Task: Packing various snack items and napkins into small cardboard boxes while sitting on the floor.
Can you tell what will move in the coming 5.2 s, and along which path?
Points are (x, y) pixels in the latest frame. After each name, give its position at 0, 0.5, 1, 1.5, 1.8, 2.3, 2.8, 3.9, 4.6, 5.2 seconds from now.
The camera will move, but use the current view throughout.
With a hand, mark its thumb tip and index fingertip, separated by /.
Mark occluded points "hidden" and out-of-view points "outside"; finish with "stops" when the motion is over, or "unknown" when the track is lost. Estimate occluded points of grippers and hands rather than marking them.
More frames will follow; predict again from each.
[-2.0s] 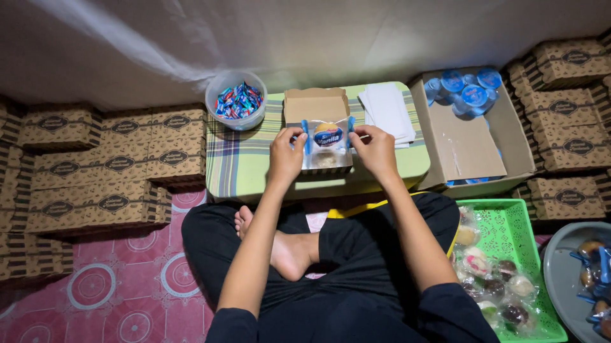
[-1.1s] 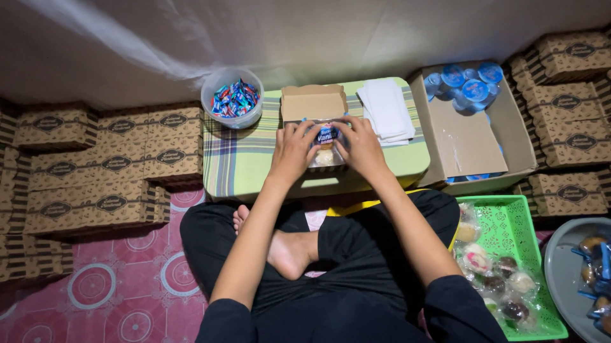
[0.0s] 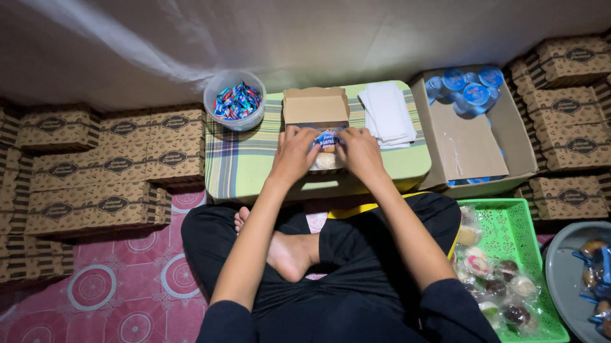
left hand: (317, 147)/(320, 135) (286, 121)/(280, 117) (284, 121)/(282, 111) (281, 119)/(277, 104) (285, 137)/(280, 118) (287, 164)/(284, 144) (290, 177)/(288, 154) (290, 178)/(289, 159) (290, 179)/(289, 162) (289, 180)/(290, 165)
right hand: (340, 147)/(338, 137) (350, 120)/(350, 115) (350, 116)/(351, 107) (354, 113)/(356, 100) (356, 128)/(360, 113) (353, 162)/(353, 140) (351, 171)/(352, 146) (349, 175)/(348, 155) stops

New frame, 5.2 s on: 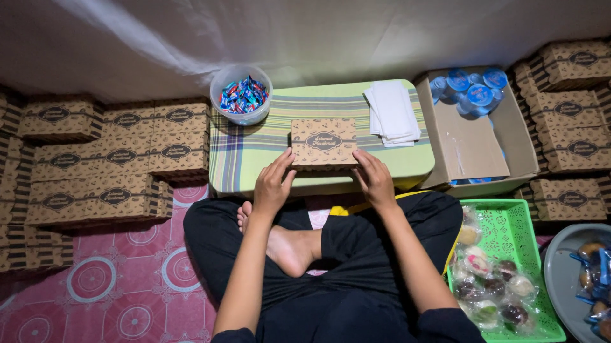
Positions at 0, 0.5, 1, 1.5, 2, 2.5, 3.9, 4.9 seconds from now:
brown patterned cardboard snack box: (324, 144) (324, 142) (321, 143) (322, 144) (316, 145) (232, 160) (65, 170) (49, 160)
left hand: (294, 172)/(295, 156) (326, 167)/(324, 145) (302, 165)/(302, 152) (298, 160)/(287, 143) (285, 157)/(281, 150) (206, 175)/(196, 189) (95, 181)/(79, 174) (83, 171)/(67, 166)
right hand: (353, 169)/(353, 152) (333, 167)/(334, 144) (348, 164)/(347, 148) (351, 155)/(356, 141) (343, 153)/(352, 143) (303, 162)/(304, 147) (327, 153)/(330, 144) (330, 151)/(332, 144)

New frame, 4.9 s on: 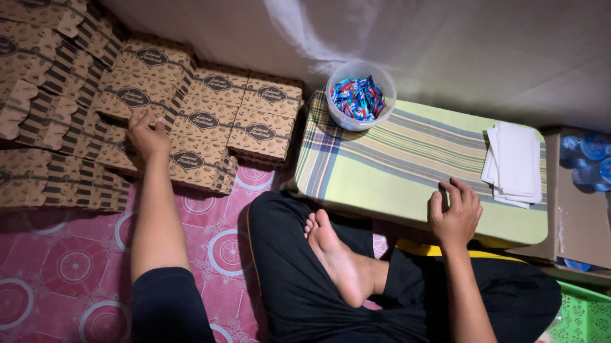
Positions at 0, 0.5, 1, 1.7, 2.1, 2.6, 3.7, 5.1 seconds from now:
brown patterned cardboard snack box: hidden hidden hidden hidden outside outside outside (452, 186)
left hand: (165, 120)/(151, 111) (219, 130)/(204, 123) (390, 186)/(389, 174) (390, 186)/(387, 174) (386, 191)/(385, 178) (371, 192)/(370, 175) (383, 196)/(381, 182) (383, 198)/(387, 181)
right hand: (436, 192)/(441, 184) (438, 193)/(443, 186) (438, 193)/(445, 184) (440, 197)/(445, 188) outside outside outside (445, 212)/(490, 189)

